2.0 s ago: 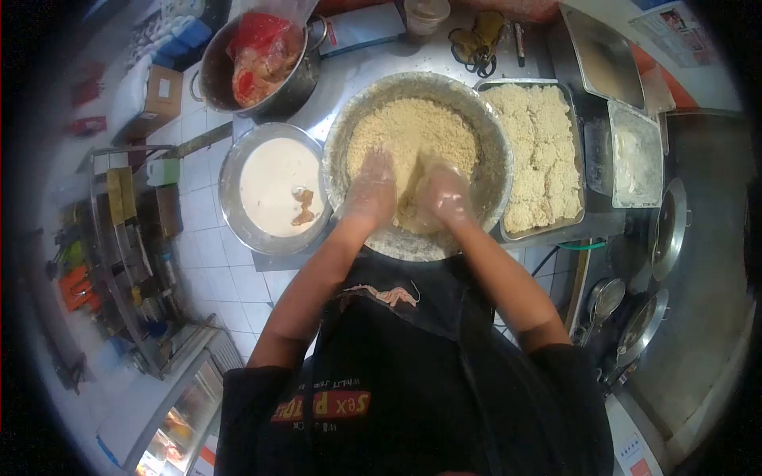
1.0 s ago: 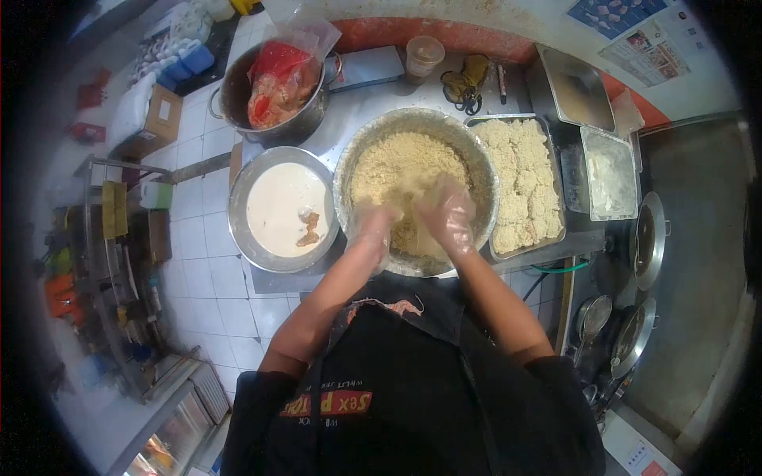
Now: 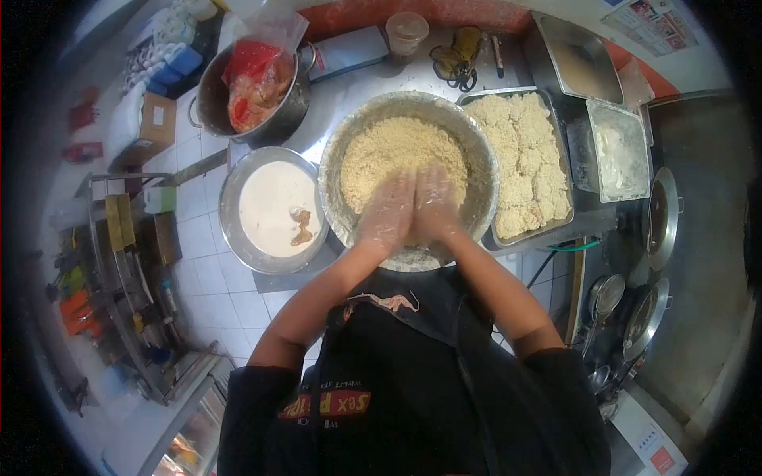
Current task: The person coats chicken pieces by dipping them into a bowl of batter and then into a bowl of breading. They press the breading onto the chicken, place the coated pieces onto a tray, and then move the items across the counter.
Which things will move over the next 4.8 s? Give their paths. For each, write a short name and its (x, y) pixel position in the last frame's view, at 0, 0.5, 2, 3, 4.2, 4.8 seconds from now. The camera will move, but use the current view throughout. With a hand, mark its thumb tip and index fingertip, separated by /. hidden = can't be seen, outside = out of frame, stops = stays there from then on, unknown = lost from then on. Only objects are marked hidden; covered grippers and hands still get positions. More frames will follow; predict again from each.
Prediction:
breaded chicken piece: (411, 209) (416, 211) (481, 251) stops
left hand: (402, 210)/(405, 180) (399, 222)/(400, 188) (370, 224)/(374, 181) (378, 218)/(390, 177) (250, 242)/(252, 228) (237, 310)/(232, 296)
right hand: (416, 216)/(427, 173) (423, 222)/(428, 191) (437, 179)/(451, 176) (534, 219)/(539, 215) (388, 206)/(381, 189) (287, 247)/(294, 243)

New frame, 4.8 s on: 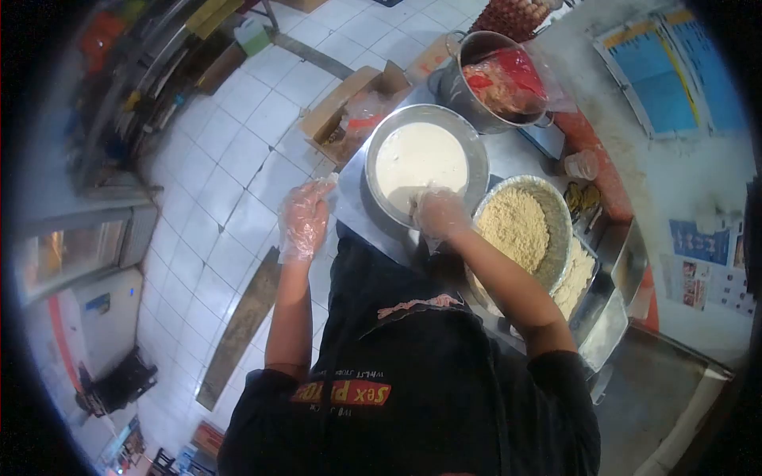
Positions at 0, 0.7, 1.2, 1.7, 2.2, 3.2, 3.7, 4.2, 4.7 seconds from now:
chicken fillet piece: (419, 207) (408, 207) (412, 205) (443, 186) (428, 177) (526, 192) (515, 246) (503, 241) hidden
left hand: (320, 203)/(331, 186) (314, 185)/(325, 170) (331, 190)/(343, 173) (328, 184)/(339, 168) (325, 185)/(338, 167) (382, 191)/(397, 181) (499, 251)/(497, 230) (472, 251)/(471, 249) (472, 254)/(472, 253)
right hand: (420, 203)/(421, 206) (419, 215)/(425, 214) (418, 215)/(425, 209) (449, 173)/(452, 172) (441, 167)/(446, 166) (543, 196)/(540, 193) (500, 263)/(501, 259) (500, 260)/(492, 264) (505, 258)/(499, 256)

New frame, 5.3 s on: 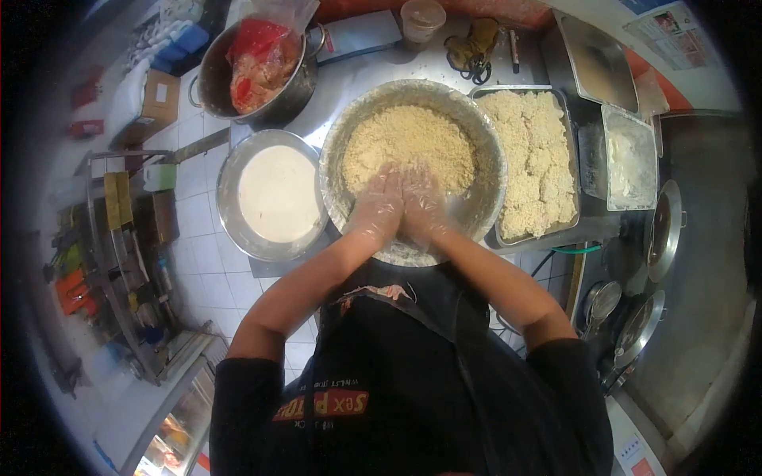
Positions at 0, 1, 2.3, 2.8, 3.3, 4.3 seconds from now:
left hand: (392, 198)/(397, 171) (396, 143)/(400, 126) (379, 208)/(389, 175) (366, 210)/(377, 173) (397, 212)/(395, 209) (401, 208)/(413, 174)
right hand: (401, 206)/(406, 167) (415, 147)/(411, 131) (425, 193)/(435, 190) (414, 179)/(427, 177) (415, 211)/(420, 208) (419, 204)/(419, 167)

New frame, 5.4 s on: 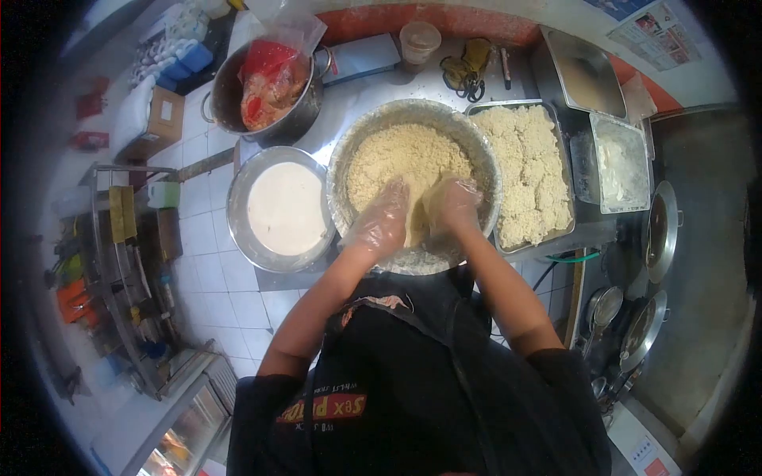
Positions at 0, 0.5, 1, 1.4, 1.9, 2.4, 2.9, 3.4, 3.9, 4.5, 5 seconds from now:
chicken fillet piece: (438, 202) (421, 198) (442, 187) (567, 202) (556, 217) stops
left hand: (396, 219)/(406, 186) (370, 218)/(377, 177) (368, 218)/(378, 176) (369, 216)/(380, 175) (376, 219)/(384, 177) (385, 218)/(397, 177) (433, 212)/(437, 178) (413, 199)/(417, 195) (427, 215)/(426, 203) (396, 173)/(400, 168) (402, 193)/(404, 164)
right hand: (439, 192)/(442, 184) (426, 193)/(433, 185) (449, 186)/(462, 176) (569, 208)/(582, 195) (562, 216)/(565, 211) (546, 201)/(567, 205) (477, 226)/(470, 196) (452, 230)/(439, 206) (475, 227)/(447, 214) (471, 235)/(446, 213) (488, 270)/(479, 242)

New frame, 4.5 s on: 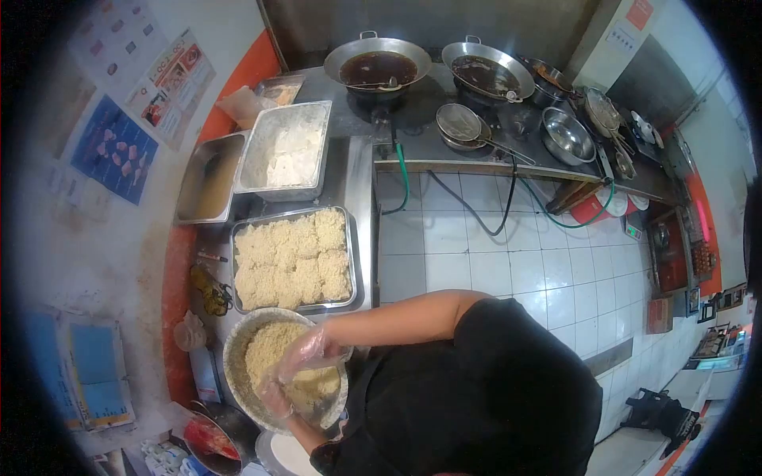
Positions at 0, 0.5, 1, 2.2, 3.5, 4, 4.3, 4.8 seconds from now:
left hand: (276, 383)/(274, 378) (284, 388)/(269, 377) (292, 412)/(281, 392) (296, 417)/(278, 394) (309, 406)/(278, 391) (294, 417)/(267, 399) (300, 411)/(267, 397) (328, 415)/(295, 401)
right hand: (286, 375)/(280, 380) (321, 359)/(303, 359) (280, 381)/(275, 385) (270, 367)/(267, 363) (294, 383)/(284, 383) (296, 389)/(293, 387) (290, 386)/(290, 380) (276, 359)/(261, 358)

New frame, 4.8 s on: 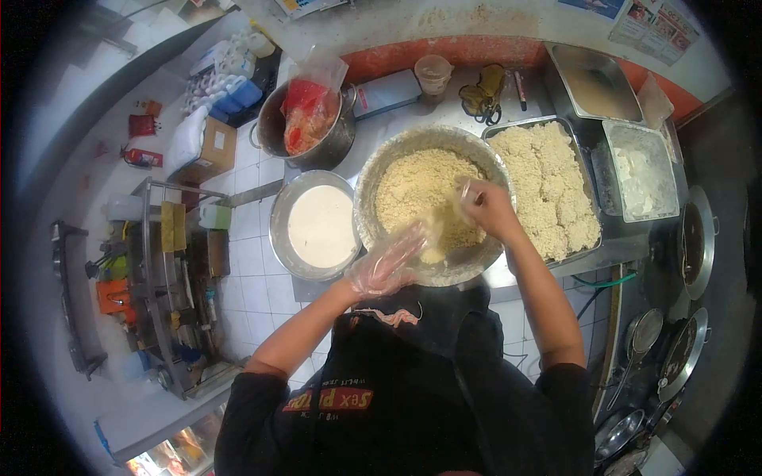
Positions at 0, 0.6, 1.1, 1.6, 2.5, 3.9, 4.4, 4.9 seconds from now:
large metal bowl of breading: (435, 206) (435, 206) (435, 206) (435, 206) (435, 206) (416, 161) (409, 128) (398, 122)
clear plastic cup: (433, 76) (433, 76) (433, 76) (433, 76) (433, 76) (433, 76) (438, 50) (412, 45)
left hand: (416, 281)/(427, 240) (406, 267)/(417, 231) (390, 239)/(405, 213) (412, 218)/(418, 218) (403, 254)/(412, 225) (397, 237)/(393, 222) (386, 194)/(380, 187) (289, 238)/(284, 230)
right hand: (466, 205)/(463, 186) (452, 219)/(445, 210) (451, 200)/(444, 192) (436, 223)/(418, 194) (466, 217)/(464, 207) (464, 96)/(474, 81) (431, 69)/(432, 50) (411, 132)/(407, 132)

